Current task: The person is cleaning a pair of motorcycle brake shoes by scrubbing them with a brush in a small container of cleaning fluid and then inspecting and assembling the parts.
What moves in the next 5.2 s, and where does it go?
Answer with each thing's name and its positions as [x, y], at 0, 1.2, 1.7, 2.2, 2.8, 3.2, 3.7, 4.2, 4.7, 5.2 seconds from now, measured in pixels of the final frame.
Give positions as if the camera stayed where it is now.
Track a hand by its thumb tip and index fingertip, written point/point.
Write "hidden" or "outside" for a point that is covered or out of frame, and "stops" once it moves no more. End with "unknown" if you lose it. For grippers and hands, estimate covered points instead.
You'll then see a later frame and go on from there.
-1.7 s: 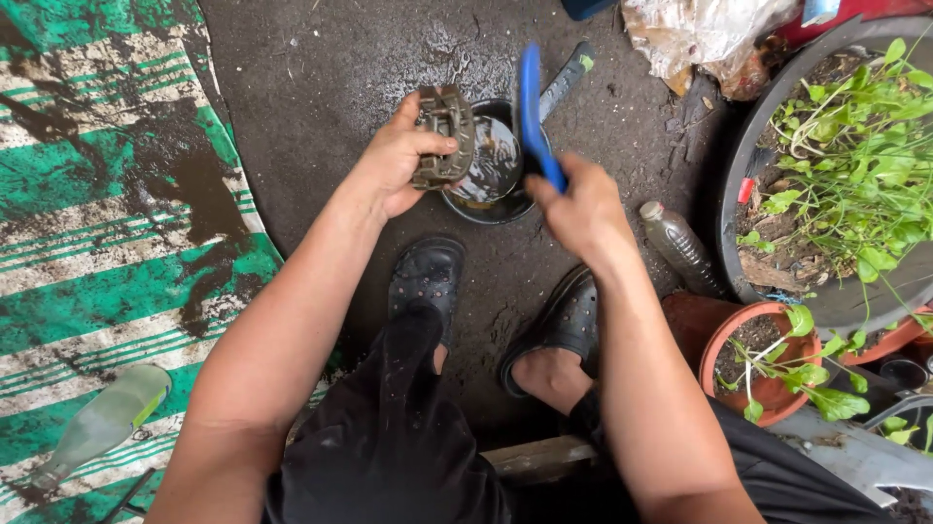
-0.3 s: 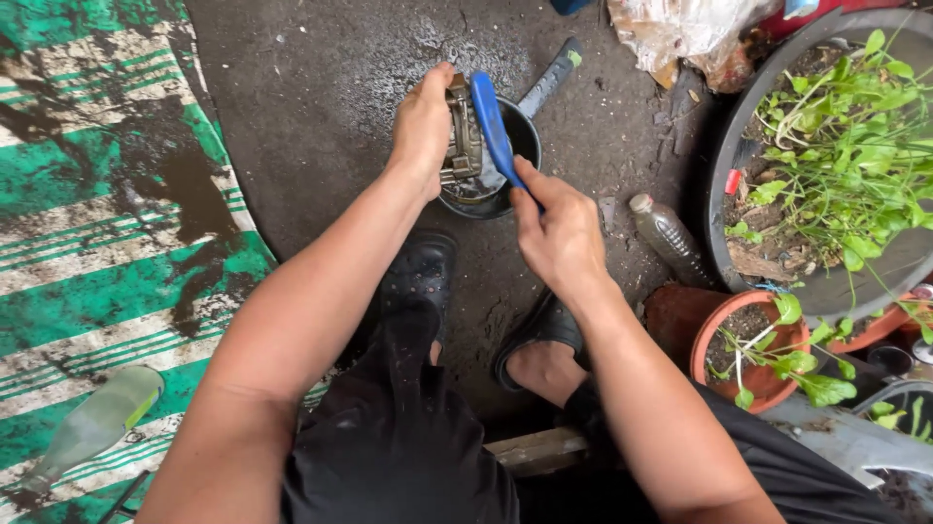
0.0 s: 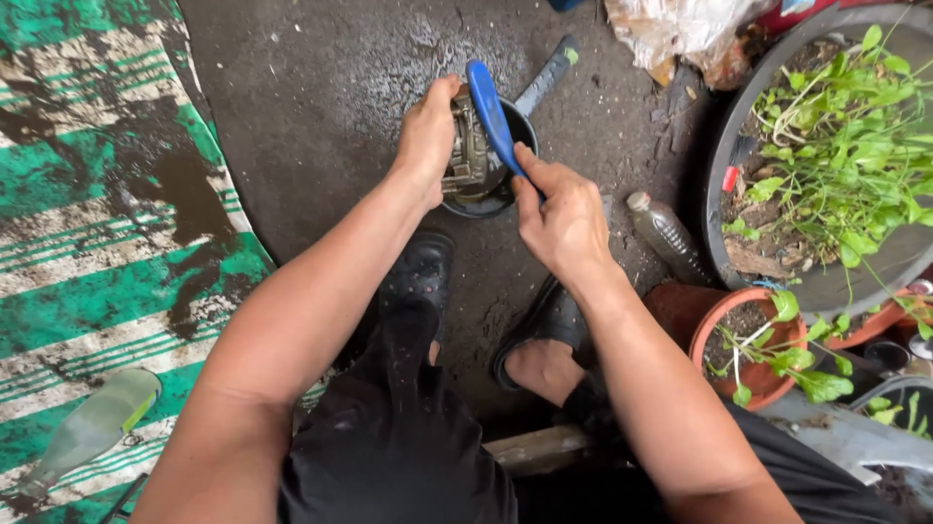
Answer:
pair of metal brake shoes: [466, 143] [447, 121] [426, 122] [457, 135] [444, 110] [480, 110] [584, 142] [572, 161] [504, 111] [514, 127]
blue scrub brush: [499, 138] [533, 167] [493, 149] [494, 144] [509, 172] [497, 178] [497, 178] [497, 178] [497, 178] [514, 173]
left hand: [450, 76]/[475, 99] [430, 49]/[454, 67] [402, 39]/[426, 58] [437, 61]/[450, 84] [418, 38]/[446, 30] [482, 21]/[493, 9] [693, 25]/outside [589, 248]/[565, 68] [503, 177]/[496, 50] [481, 188]/[522, 87]
right hand: [525, 184]/[522, 148] [555, 213]/[548, 178] [499, 186]/[502, 182] [522, 195]/[520, 159] [532, 210]/[520, 182] [622, 214]/[618, 173] [703, 295]/[762, 81] [529, 253]/[561, 161] [597, 209]/[614, 182] [550, 167]/[558, 164]

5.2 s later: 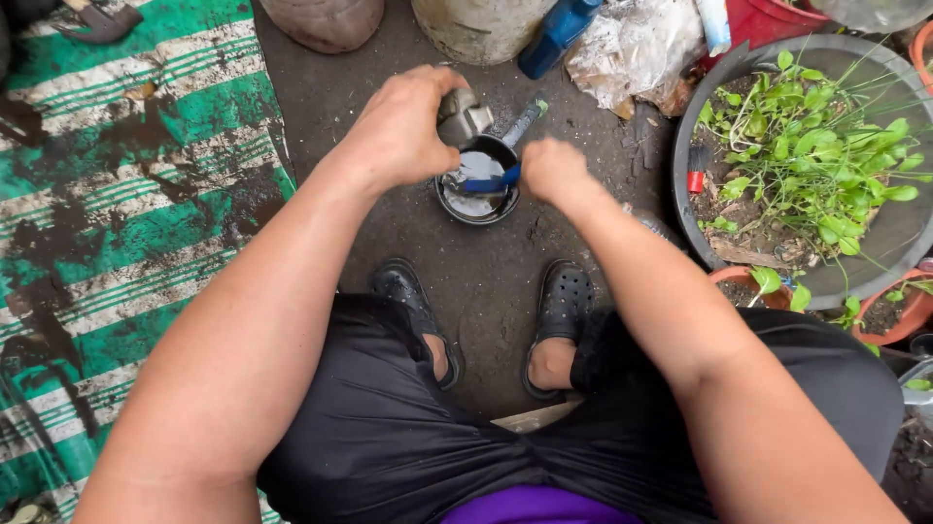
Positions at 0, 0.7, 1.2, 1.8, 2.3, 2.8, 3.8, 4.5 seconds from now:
pair of metal brake shoes: [462, 118] [434, 138] [382, 124] [379, 120] [382, 117] [391, 112] [391, 101] [390, 88]
blue scrub brush: [499, 182] [410, 69] [334, 56] [328, 56] [328, 51] [340, 48] [340, 37] [337, 23]
yellow sponge: hidden hidden hidden [464, 202] [474, 210] [484, 218] hidden hidden
left hand: [447, 156]/[465, 96] [425, 181]/[440, 112] [386, 168]/[384, 97] [384, 163]/[382, 92] [384, 161]/[383, 89] [391, 155]/[394, 85] [393, 139]/[394, 77] [395, 129]/[392, 67]
right hand: [525, 175]/[534, 175] [502, 142]/[493, 146] [475, 190]/[462, 173] [453, 207]/[444, 199] [480, 187]/[482, 189] [448, 234]/[453, 221] [467, 205]/[453, 189] [507, 226]/[492, 217]

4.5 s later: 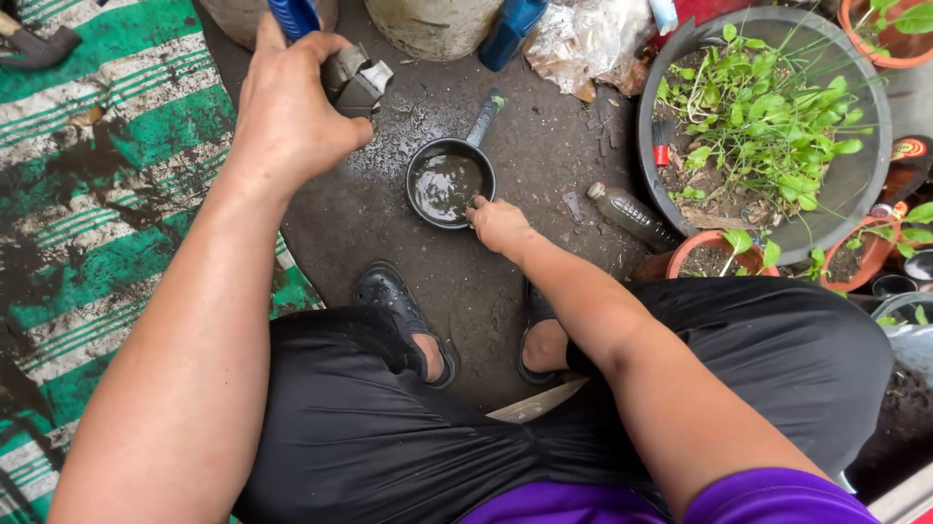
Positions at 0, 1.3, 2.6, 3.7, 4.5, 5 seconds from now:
pair of metal brake shoes: [356, 82] [368, 83] [329, 58] [377, 148] [354, 132] [361, 134]
blue scrub brush: [294, 17] [311, 7] [284, 20] [332, 85] [298, 94] [305, 76]
black plastic water dipper: [450, 183] [607, 143] outside hidden [458, 195] [469, 199]
left hand: [364, 123]/[355, 60] [372, 125]/[362, 56] [330, 102]/[323, 43] [378, 202]/[377, 123] [356, 174]/[350, 107] [362, 182]/[358, 101]
right hand: [484, 218]/[468, 211] [637, 133]/[632, 129] outside unknown

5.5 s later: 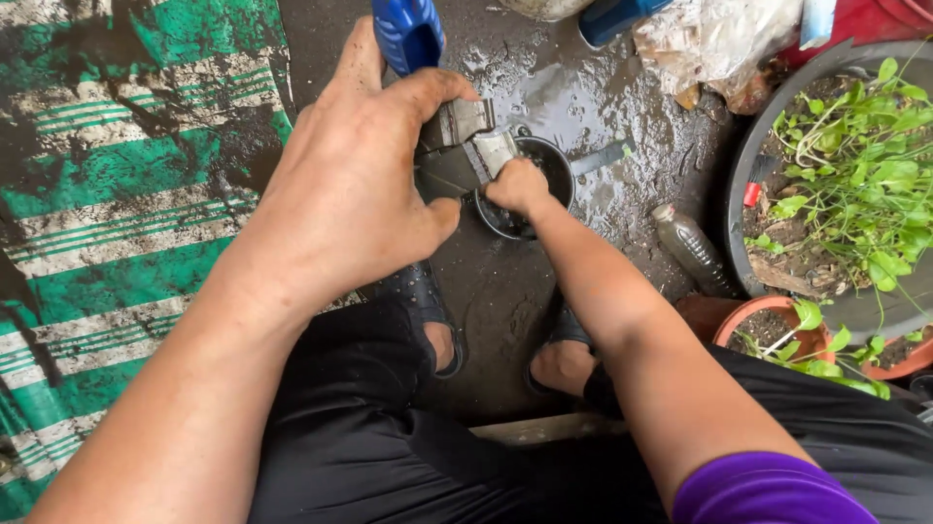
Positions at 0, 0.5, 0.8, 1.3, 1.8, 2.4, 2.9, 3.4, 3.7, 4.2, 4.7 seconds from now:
pair of metal brake shoes: [461, 146] [463, 155] [466, 142] [459, 148] [469, 141] [479, 158] [560, 219] [543, 168] [524, 179] [522, 182] [521, 173]
blue scrub brush: [410, 36] [410, 41] [419, 33] [409, 60] [418, 64] [440, 60] [549, 125] [614, 102] [682, 80] [651, 90] [659, 95]
yellow sponge: hidden hidden hidden [502, 168] [515, 185] hidden hidden [562, 203] stops
left hand: [448, 204]/[473, 96] [446, 213]/[474, 107] [451, 203]/[476, 93] [438, 206]/[466, 98] [449, 203]/[476, 97] [460, 211]/[491, 108] [521, 246]/[573, 156] [537, 208]/[543, 149] [511, 183]/[506, 165] [505, 187]/[504, 164] [530, 192]/[501, 153]
right hand: [479, 191]/[507, 193] [506, 157]/[494, 170] [495, 161]/[498, 174] [520, 164]/[516, 175] [529, 149]/[528, 173] [497, 195]/[495, 199] [617, 201]/[556, 148] [614, 147]/[619, 143] [670, 112]/[681, 108] [648, 124]/[660, 130] [651, 122]/[660, 122]

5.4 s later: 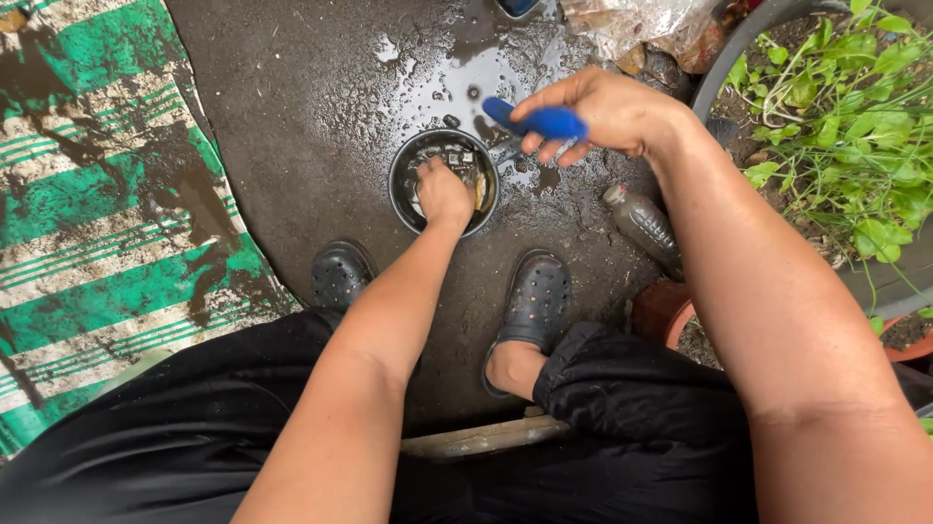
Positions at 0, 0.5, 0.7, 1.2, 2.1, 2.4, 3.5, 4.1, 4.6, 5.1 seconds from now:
pair of metal brake shoes: [455, 164] [449, 172] [451, 170] [447, 172] [433, 166] [407, 157] [392, 136] [412, 141] [395, 117] [432, 107]
blue scrub brush: [541, 122] [546, 143] [551, 152] [549, 150] [487, 173] [437, 175] [470, 200] [456, 175] [469, 190] [463, 184]
left hand: [473, 185]/[437, 163] [432, 210]/[430, 173] [434, 205]/[427, 182] [450, 203]/[426, 151] [430, 188]/[402, 162] [415, 185]/[395, 135] [390, 96]/[386, 89] [370, 75]/[407, 100] [353, 52]/[402, 77] [421, 64]/[449, 68]
right hand: [559, 127]/[516, 121] [558, 149]/[540, 139] [567, 164]/[537, 145] [561, 153]/[531, 151] [509, 192]/[503, 186] [461, 212]/[458, 208] [474, 240]/[486, 199] [474, 223]/[478, 177] [486, 230]/[483, 188] [488, 231]/[484, 189]

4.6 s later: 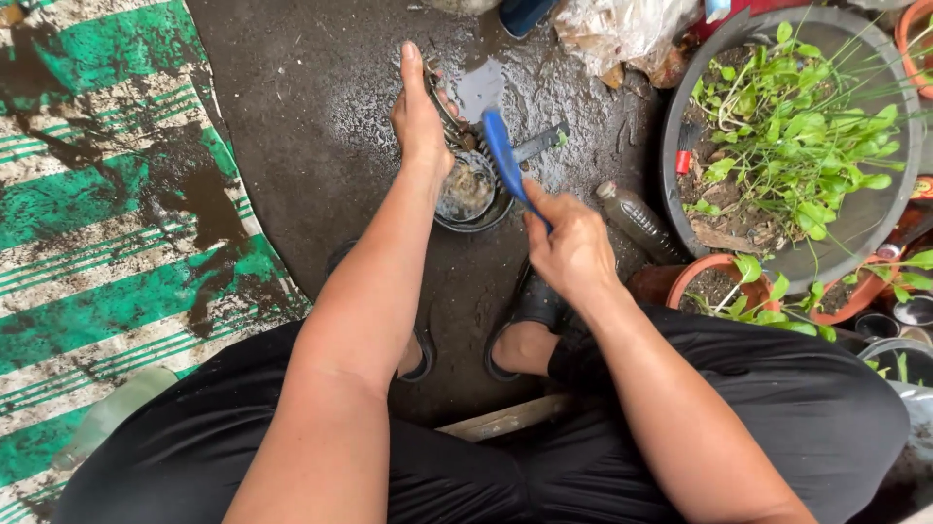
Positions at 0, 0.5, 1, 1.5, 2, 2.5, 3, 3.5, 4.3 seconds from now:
pair of metal brake shoes: [448, 112] [474, 106] [455, 104] [471, 87] [468, 86] [452, 89] [449, 81] [436, 69] [458, 61]
blue scrub brush: [513, 176] [509, 171] [520, 162] [502, 164] [500, 146] [493, 158] [513, 118] [509, 150] [548, 127]
left hand: [420, 51]/[452, 77] [473, 66]/[486, 73] [451, 59]/[466, 57] [468, 49]/[479, 34] [468, 53]/[479, 36] [441, 34]/[459, 31] [421, 21]/[447, 31] [396, 8]/[447, 10] [414, 2]/[489, 1]
right hand: [530, 211]/[525, 174] [534, 211]/[524, 176] [543, 206]/[534, 171] [532, 207]/[522, 173] [524, 193]/[521, 150] [522, 202]/[512, 156] [520, 183]/[524, 136] [529, 190]/[528, 150] [552, 168]/[562, 137]

